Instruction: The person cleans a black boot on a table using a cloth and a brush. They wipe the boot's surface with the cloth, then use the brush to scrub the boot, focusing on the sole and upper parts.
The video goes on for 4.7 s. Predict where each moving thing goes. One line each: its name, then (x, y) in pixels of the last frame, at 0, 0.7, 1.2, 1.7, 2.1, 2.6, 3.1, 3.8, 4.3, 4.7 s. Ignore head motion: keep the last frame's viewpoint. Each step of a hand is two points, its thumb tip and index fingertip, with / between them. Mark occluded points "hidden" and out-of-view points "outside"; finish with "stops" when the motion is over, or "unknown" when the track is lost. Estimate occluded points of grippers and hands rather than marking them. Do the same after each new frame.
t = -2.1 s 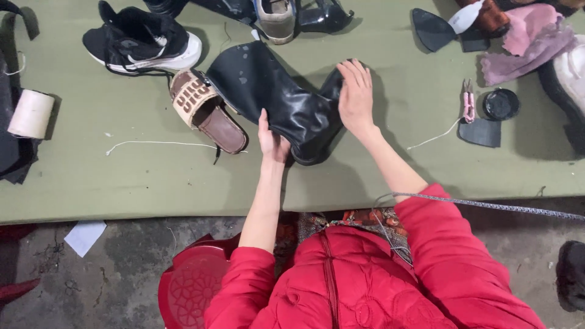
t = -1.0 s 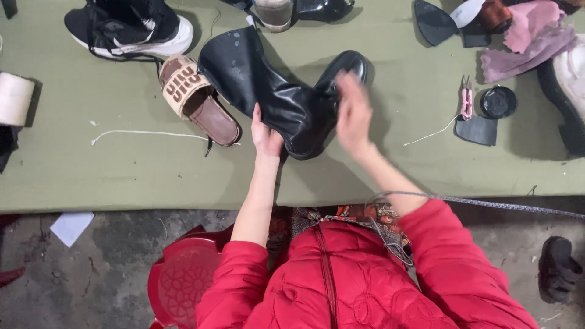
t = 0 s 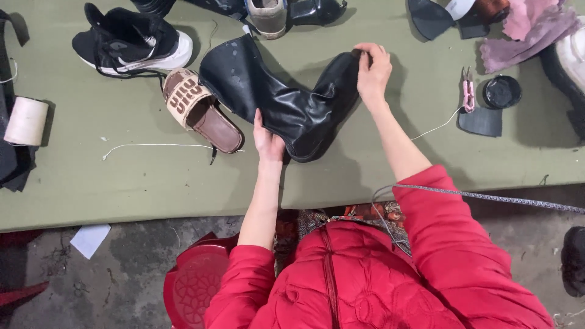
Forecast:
small brown polishing pad: hidden hidden hidden hidden hidden (261, 78) (297, 101) (340, 127) (328, 125) (297, 134)
left hand: (259, 106)/(274, 99) (257, 107)/(274, 98) (257, 106)/(275, 98) (256, 107)/(273, 98) (257, 108)/(273, 99) (249, 105)/(269, 90) (244, 106)/(267, 93) (245, 107)/(267, 95) (260, 104)/(274, 95) (259, 105)/(276, 95)
right hand: (364, 53)/(355, 50) (346, 109)/(337, 107) (349, 95)/(341, 89) (338, 110)/(329, 109) (326, 114)/(318, 108) (269, 74)/(260, 79) (321, 124)/(315, 126) (343, 130)/(344, 133) (331, 136)/(327, 135) (303, 149)/(297, 149)

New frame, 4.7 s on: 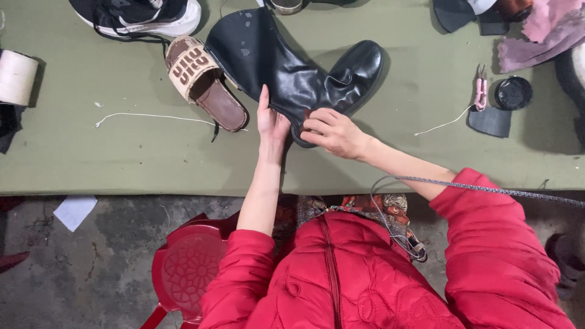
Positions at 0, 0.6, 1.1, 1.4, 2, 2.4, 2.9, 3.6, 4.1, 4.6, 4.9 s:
tall black leather boot: (292, 82) (292, 81) (292, 80) (293, 78) (288, 71) (283, 80) (291, 78) (293, 80) (311, 108) (321, 75) (322, 76)
small brown polishing pad: (308, 116) (304, 119) hidden hidden hidden (288, 77) (312, 65) (339, 93) (357, 111) (380, 97) (410, 63)
left hand: (268, 83)/(286, 75) (269, 85)/(286, 76) (267, 84)/(285, 74) (261, 84)/(286, 75) (255, 82)/(278, 71) (262, 86)/(279, 71) (264, 83)/(284, 71) (288, 99)/(282, 85) (310, 82)/(320, 72) (314, 51)/(316, 48) (316, 56)/(311, 56)
right hand: (313, 132)/(306, 132) (309, 144)/(298, 134) (309, 118)/(302, 118) (300, 121)/(297, 125) (295, 110)/(293, 108) (290, 75)/(289, 77) (320, 59)/(312, 68) (361, 65)/(344, 54) (346, 116)/(344, 113) (375, 103)/(378, 100) (413, 76)/(411, 62)

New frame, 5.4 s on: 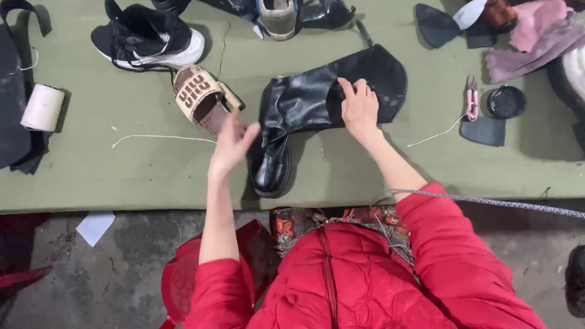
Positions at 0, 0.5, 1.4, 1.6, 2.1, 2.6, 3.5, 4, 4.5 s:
tall black leather boot: (309, 102) (319, 96) (316, 98) (318, 96) (315, 97) (318, 96) (314, 96) (321, 86) (317, 92)
small brown polishing pad: hidden hidden (363, 80) (388, 77) (510, 95) (515, 84) hidden hidden (438, 67)
left hand: (265, 126)/(241, 110) (295, 130)/(277, 126) (264, 125)/(249, 114) (261, 123)/(247, 113) (255, 122)/(245, 113) stops
right hand: (349, 98)/(342, 81) (369, 86)/(362, 67) (371, 86)/(366, 66) (403, 84)/(392, 64) (519, 98)/(521, 92) (514, 90)/(516, 81) (397, 96)/(393, 92) (301, 102)/(299, 100) (438, 68)/(433, 59)

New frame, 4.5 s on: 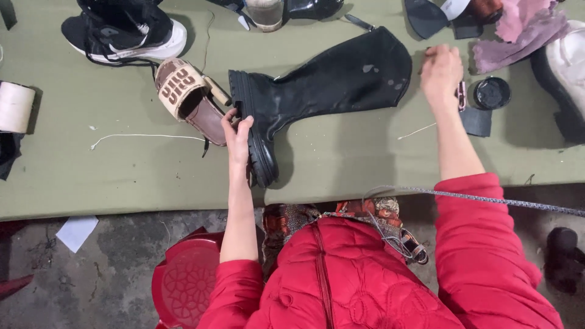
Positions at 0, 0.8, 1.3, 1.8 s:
tall black leather boot: (309, 88) (308, 90) (322, 80) (313, 87)
small brown polishing pad: (427, 60) (400, 47) (396, 36) (391, 25)
right hand: (427, 61)/(422, 53) (403, 44)/(400, 44) (286, 83)/(282, 79) (391, 36)/(390, 22)

